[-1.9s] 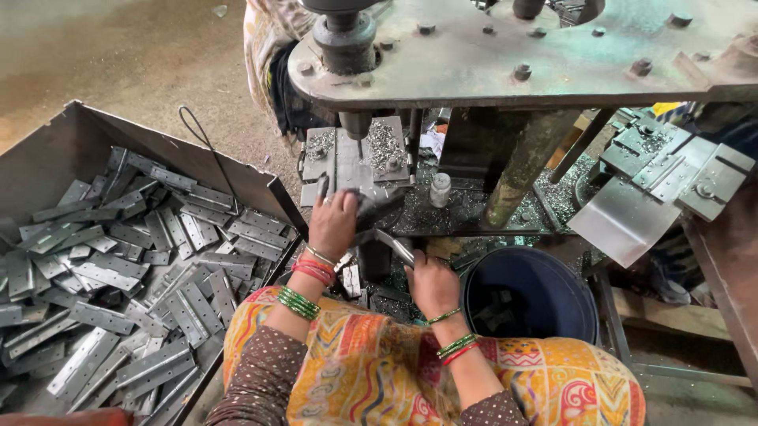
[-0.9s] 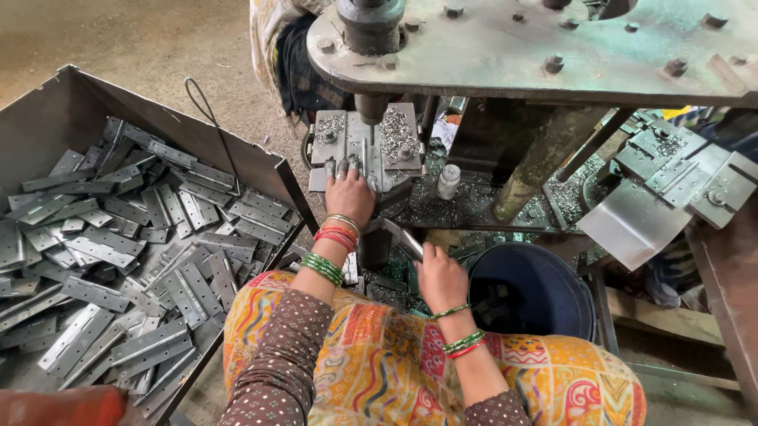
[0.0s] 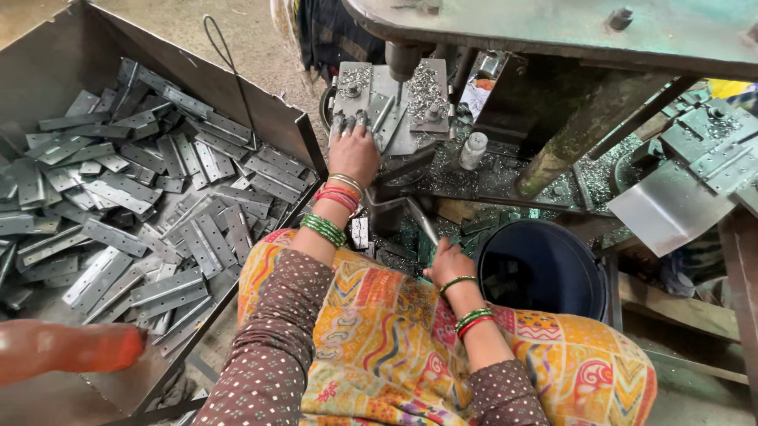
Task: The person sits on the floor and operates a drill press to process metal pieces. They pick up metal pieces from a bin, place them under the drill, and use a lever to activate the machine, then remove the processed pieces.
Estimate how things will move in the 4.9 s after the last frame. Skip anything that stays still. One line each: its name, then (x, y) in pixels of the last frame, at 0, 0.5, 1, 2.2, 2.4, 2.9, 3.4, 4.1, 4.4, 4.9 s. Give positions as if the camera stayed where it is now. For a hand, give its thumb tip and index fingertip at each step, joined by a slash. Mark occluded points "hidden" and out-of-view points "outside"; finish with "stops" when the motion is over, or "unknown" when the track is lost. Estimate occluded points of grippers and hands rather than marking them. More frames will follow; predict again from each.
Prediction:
bent metal lever handle: (418, 217) (419, 213) (414, 211) (420, 207) (417, 214) (418, 215) (417, 211) (419, 221) (421, 217) (423, 192)
steel hinge with holes: (379, 120) (382, 117) (382, 110) (385, 111) (386, 106) (386, 112) (388, 110) (392, 93) (386, 82) (386, 82)
steel hinge with holes: (243, 201) (243, 201) (243, 201) (243, 201) (243, 201) (243, 201) (243, 201) (243, 201) (229, 209) (209, 220)
left hand: (374, 149)/(367, 141) (379, 145)/(375, 140) (369, 137)/(362, 134) (380, 143)/(375, 144) (383, 144)/(376, 144) (386, 143)/(377, 148) (385, 139)/(379, 146) (378, 117)/(377, 123) (372, 148)/(366, 141) (243, 231)/(216, 221)
right hand: (424, 271)/(449, 243) (422, 267)/(448, 232) (419, 262)/(443, 235) (424, 247)/(443, 221) (421, 262)/(444, 231) (423, 266)/(446, 227) (421, 263)/(444, 228) (425, 273)/(444, 230) (428, 250)/(441, 238) (436, 206)/(442, 196)

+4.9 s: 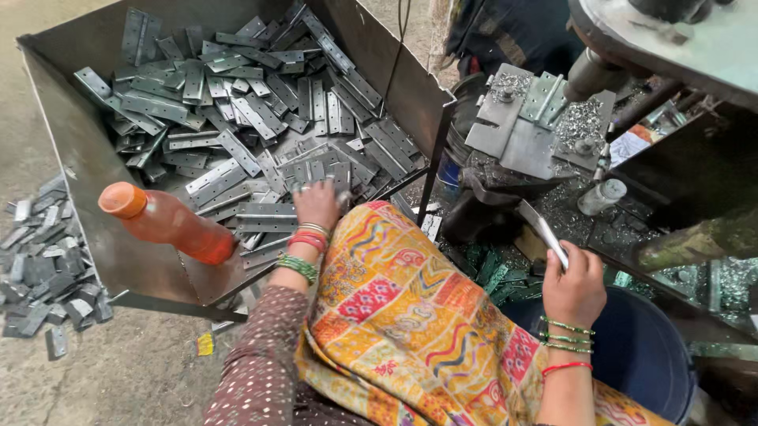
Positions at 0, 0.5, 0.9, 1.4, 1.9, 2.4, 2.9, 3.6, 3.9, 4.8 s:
bent metal lever handle: (542, 231) (542, 234) (542, 239) (540, 242) (541, 245) (537, 246) (542, 247) (509, 253) (514, 250) (504, 264)
steel hinge with holes: (322, 176) (339, 178) (347, 191) (504, 141) (508, 163) (523, 161) (532, 154) (527, 144) (530, 145) (530, 137)
left hand: (344, 197)/(326, 179) (355, 202)/(349, 185) (355, 198)/(355, 188) (480, 147)/(495, 135) (495, 198)/(489, 177) (523, 191)/(506, 186) (523, 190)/(508, 187) (519, 183)/(504, 179) (515, 173)/(503, 173) (509, 159)/(505, 161)
right hand: (551, 250)/(563, 243) (550, 255)/(562, 247) (549, 260)/(562, 253) (544, 262)/(555, 256) (541, 261)/(553, 255) (541, 264)/(554, 255) (541, 266)/(558, 255) (521, 300)/(534, 299) (518, 295)/(537, 293) (489, 318)/(523, 296)

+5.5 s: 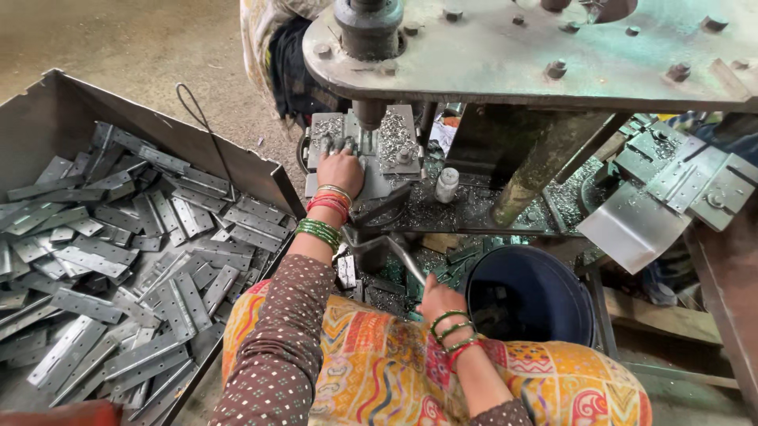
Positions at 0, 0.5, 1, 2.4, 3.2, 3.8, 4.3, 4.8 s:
steel hinge with holes: (361, 140) (364, 175) (373, 184) (361, 173) (359, 164) (358, 166) (351, 144) (361, 139)
left hand: (354, 163)/(354, 170) (360, 212)/(354, 183) (376, 212)/(360, 212) (369, 198)/(358, 201) (358, 201)/(354, 203) (354, 193)/(351, 195) (348, 183)/(347, 183) (357, 173)/(355, 176)
right hand: (417, 301)/(434, 279) (418, 270)/(430, 260) (418, 270)/(431, 260) (416, 274)/(429, 262) (415, 300)/(428, 285) (413, 307)/(429, 270) (411, 312)/(428, 273) (409, 312)/(429, 277)

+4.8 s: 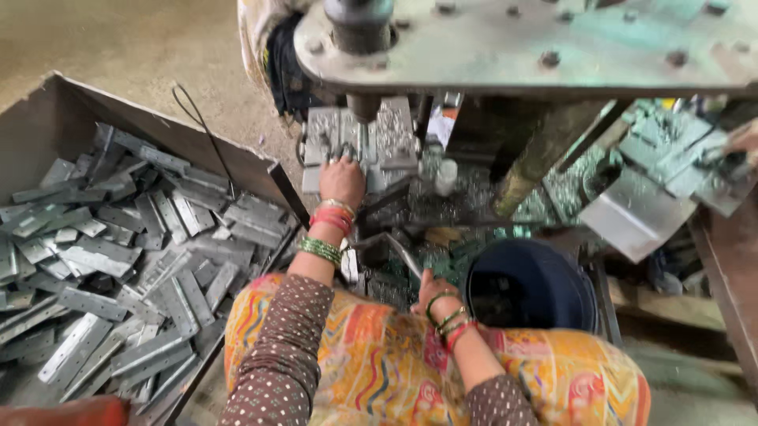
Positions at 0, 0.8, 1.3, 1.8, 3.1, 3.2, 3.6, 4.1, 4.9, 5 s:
steel hinge with holes: (186, 302) (186, 302) (180, 299) (230, 228) (358, 179) (356, 166) (357, 176) (357, 177) (354, 144) (351, 139)
left hand: (355, 173)/(354, 177) (312, 219)/(305, 214) (193, 309)/(166, 312) (225, 233)/(204, 223) (360, 205)/(356, 203) (350, 197)/(344, 193) (359, 203)/(353, 204) (355, 204)/(351, 204) (353, 171)/(356, 175) (352, 172)/(354, 176)
right hand: (410, 310)/(429, 275) (412, 289)/(429, 266) (411, 266)/(419, 242) (411, 270)/(419, 247) (420, 303)/(432, 271) (419, 314)/(433, 275) (423, 290)/(436, 266) (418, 289)/(434, 268) (418, 312)/(431, 267) (414, 315)/(430, 273)

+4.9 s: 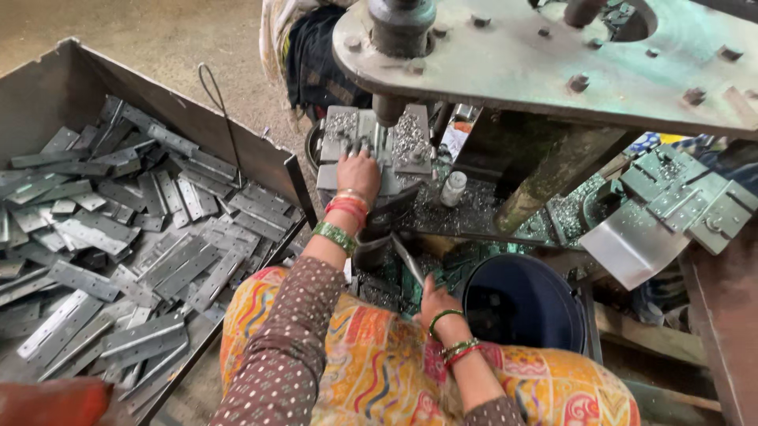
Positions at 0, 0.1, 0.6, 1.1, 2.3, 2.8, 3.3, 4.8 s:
bent metal lever handle: (406, 257) (406, 251) (410, 257) (414, 249) (409, 248) (410, 253) (407, 250) (411, 234)
steel hinge with holes: (375, 140) (374, 134) (376, 134) (383, 196) (374, 168) (374, 168) (372, 156) (375, 125)
left hand: (369, 167)/(372, 171) (369, 168)/(370, 171) (369, 158)/(369, 164) (376, 222)/(375, 209) (375, 188)/(367, 184) (370, 191)/(367, 185) (369, 184)/(366, 187) (177, 281)/(172, 265)
right hand: (417, 313)/(434, 270) (413, 316)/(433, 276) (416, 322)/(437, 273) (422, 271)/(433, 255) (424, 285)/(432, 264) (422, 300)/(436, 279) (416, 299)/(434, 269) (425, 254)/(433, 238)

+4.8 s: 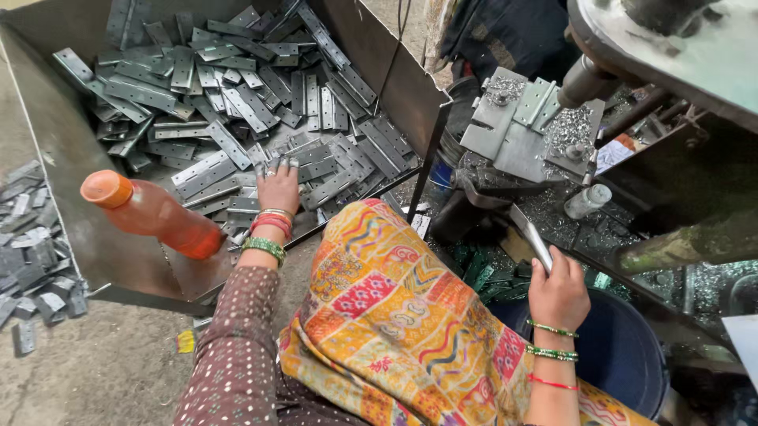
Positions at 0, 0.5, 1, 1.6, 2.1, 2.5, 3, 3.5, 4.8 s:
bent metal lever handle: (529, 234) (528, 231) (532, 243) (530, 249) (505, 255) (517, 250) (512, 251) (511, 253) (503, 257)
steel hinge with holes: (304, 162) (301, 152) (307, 148) (526, 146) (536, 150) (531, 157) (537, 137) (538, 135) (545, 118)
left hand: (292, 183)/(294, 168) (309, 170)/(307, 168) (310, 164)/(308, 164) (498, 174)/(503, 139) (508, 178)/(501, 170) (505, 181)/(500, 173) (507, 164)/(503, 157) (504, 161)/(501, 163) (510, 142)/(505, 147)
right hand: (536, 261)/(553, 249) (538, 261)/(555, 248) (536, 269)/(554, 257) (529, 275)/(547, 263) (509, 296)/(521, 289) (514, 293)/(535, 290) (504, 297)/(534, 284) (498, 301)/(529, 288) (493, 309)/(530, 279)

